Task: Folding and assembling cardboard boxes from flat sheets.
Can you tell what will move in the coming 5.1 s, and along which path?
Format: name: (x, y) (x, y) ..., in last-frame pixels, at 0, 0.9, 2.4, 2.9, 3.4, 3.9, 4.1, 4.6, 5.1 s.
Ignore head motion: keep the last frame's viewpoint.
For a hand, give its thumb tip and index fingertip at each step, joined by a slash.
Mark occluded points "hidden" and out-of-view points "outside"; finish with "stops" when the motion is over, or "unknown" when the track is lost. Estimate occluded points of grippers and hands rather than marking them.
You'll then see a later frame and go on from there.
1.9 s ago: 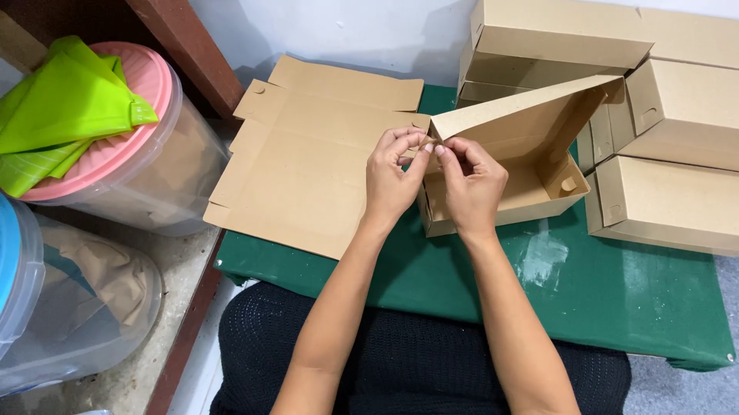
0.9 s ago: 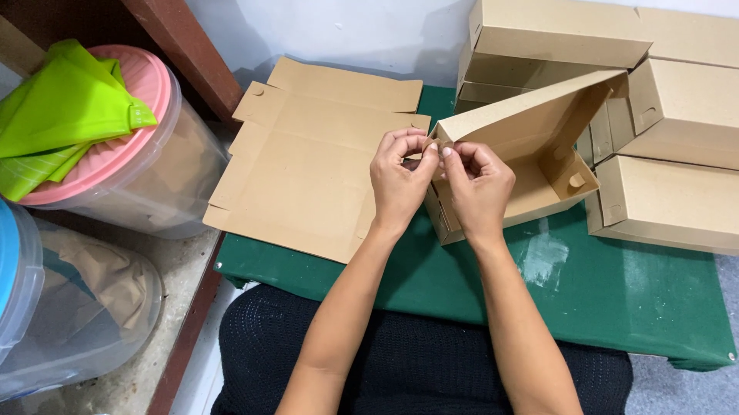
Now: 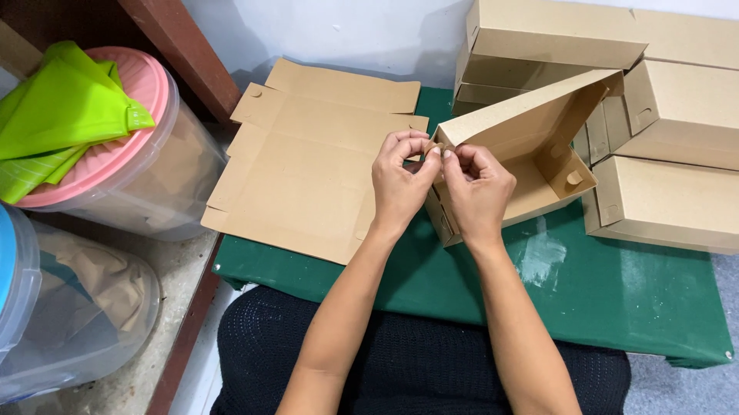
brown cardboard box with lid: (523, 154) (528, 154) (534, 145) (535, 145) (541, 149) (541, 159) (538, 162) (524, 162) (524, 165)
left hand: (435, 150)/(434, 148) (445, 153)/(443, 148) (453, 159)/(454, 155) (457, 158)/(457, 153) (456, 163)/(452, 150) (446, 160)/(446, 150) (445, 165)/(442, 160) (428, 154)/(432, 154) (437, 154)/(435, 98)
right hand: (452, 154)/(448, 158) (458, 159)/(457, 153) (472, 163)/(472, 162) (473, 161)/(471, 164) (472, 162)/(469, 165) (461, 159)/(459, 161) (457, 157)/(451, 161) (446, 147)/(441, 151) (443, 146)/(435, 153)

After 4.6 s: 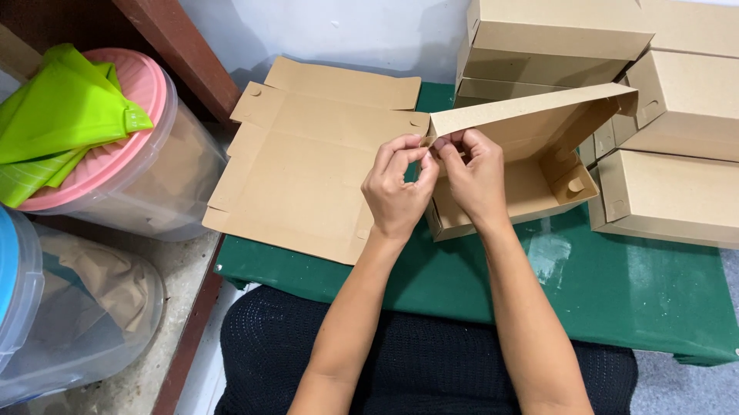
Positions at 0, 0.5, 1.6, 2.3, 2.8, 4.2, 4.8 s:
brown cardboard box with lid: (522, 158) (522, 161) (518, 188) (510, 186) (489, 179) (490, 173) (494, 167)
left hand: (424, 152)/(428, 152) (433, 152)/(429, 95) (447, 161)/(455, 106) (659, 190)/(660, 151) (608, 131)/(619, 120) (576, 171)/(587, 166) (580, 179)/(592, 173)
right hand: (442, 144)/(437, 149) (439, 143)/(432, 151) (590, 169)/(616, 162) (587, 167)/(595, 170) (604, 172)/(608, 171) (589, 165)/(595, 175) (589, 175)/(597, 170)

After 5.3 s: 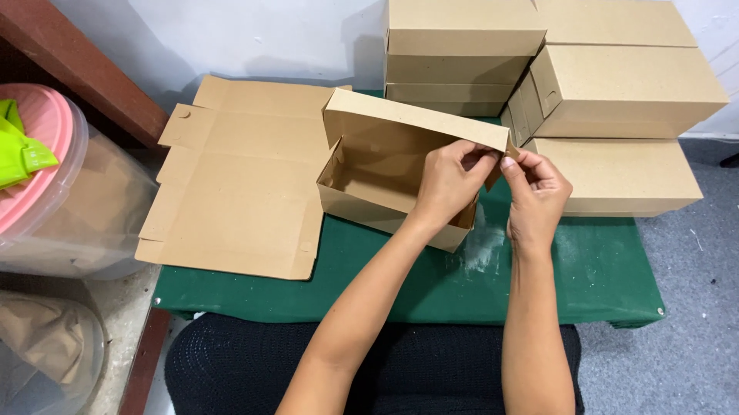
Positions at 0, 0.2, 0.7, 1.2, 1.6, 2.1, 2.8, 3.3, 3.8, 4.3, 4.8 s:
brown cardboard box with lid: (408, 166) (410, 160) (410, 169) (408, 188) (408, 196) (399, 204) (415, 184) (414, 185) (412, 180) (424, 182) (419, 190)
left hand: (492, 155)/(493, 150) (488, 155)/(490, 149) (486, 164)/(492, 156) (331, 172)/(297, 130) (323, 175)/(334, 134) (304, 199)/(326, 171) (327, 197)/(338, 178) (318, 195)/(346, 179) (397, 181)/(390, 156) (387, 181)/(380, 156) (344, 206)/(339, 187)
right hand: (499, 159)/(509, 154) (494, 163)/(510, 146) (498, 162)/(506, 138) (488, 187)/(499, 153) (495, 199)/(491, 178) (482, 217)/(480, 190) (495, 200)/(488, 166) (502, 204)/(487, 176) (423, 178)/(428, 159) (465, 188)/(471, 164) (499, 217)/(502, 209)

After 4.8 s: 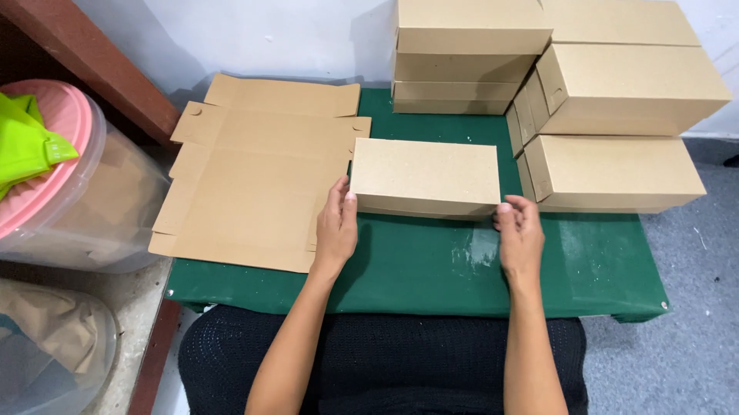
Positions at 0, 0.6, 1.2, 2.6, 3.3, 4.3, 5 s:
brown cardboard box with lid: (425, 178) (498, 155) (662, 164) (621, 141) (619, 135) stops
left hand: (351, 194)/(346, 176) (422, 200)/(407, 162) (605, 208)/(595, 158) (592, 203)/(584, 154) (504, 217)/(497, 173) (303, 221)/(291, 210) (283, 206)/(287, 213)
right hand: (504, 206)/(507, 198) (570, 204)/(586, 189) outside (733, 185)/outside (643, 207)/(669, 215) (322, 223)/(325, 215) (332, 216)/(334, 213)

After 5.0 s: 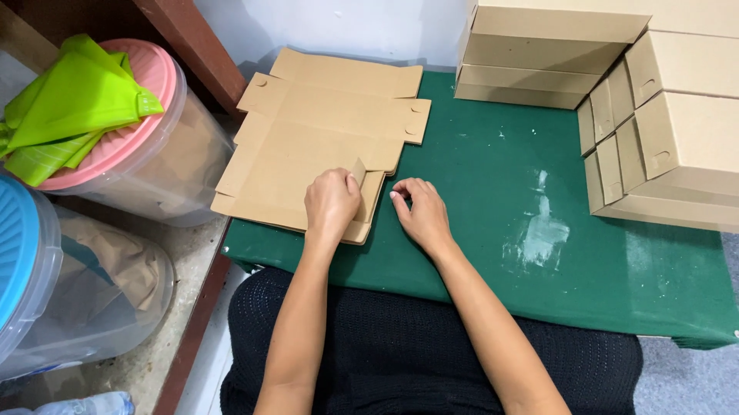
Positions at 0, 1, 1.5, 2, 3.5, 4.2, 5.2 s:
flat die-cut cardboard sheet: (321, 141) (319, 136) (354, 144) (375, 189) (407, 213) (441, 186) (450, 178)
left hand: (349, 179)/(350, 187) (335, 161)/(335, 165) (373, 180)/(374, 179) (431, 235)/(430, 238) (334, 132)/(327, 120) (368, 104)/(364, 95) (366, 128)/(376, 112)
right hand: (394, 195)/(396, 193) (370, 166)/(381, 140) (384, 171)/(397, 147) (455, 216)/(465, 189) (494, 197)/(516, 171) (549, 188)/(574, 179) (563, 180)/(574, 167)

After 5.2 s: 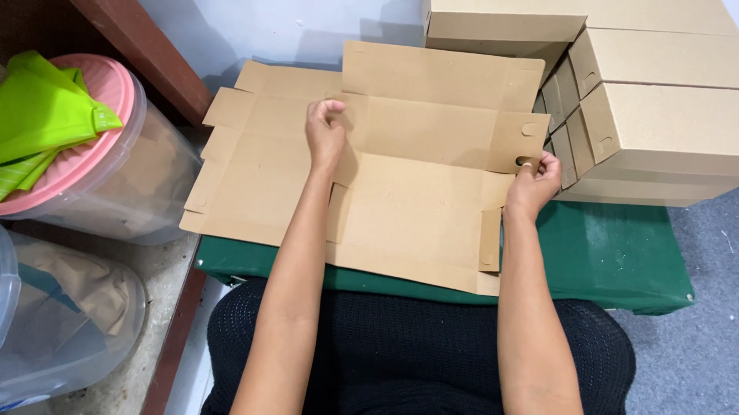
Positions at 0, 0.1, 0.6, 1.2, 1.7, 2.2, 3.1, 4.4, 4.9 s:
flat die-cut cardboard sheet: (423, 171) (424, 170) (432, 168) (434, 162) (432, 155) (435, 158) (432, 151) stops
left hand: (334, 126)/(342, 110) (342, 128)/(348, 106) (411, 239)/(422, 210) (431, 269)/(436, 235) (403, 232)/(404, 227) (426, 230)/(433, 204) (430, 225)/(426, 196) (418, 232)/(423, 203) (425, 232)/(425, 199)
right hand: (528, 164)/(537, 151) (529, 164)/(538, 150) (506, 173)/(520, 149) (452, 257)/(454, 233) (488, 241)/(489, 233) (430, 232)/(435, 219) (453, 217)/(469, 194) (452, 231)/(466, 206) (435, 247)/(441, 221)

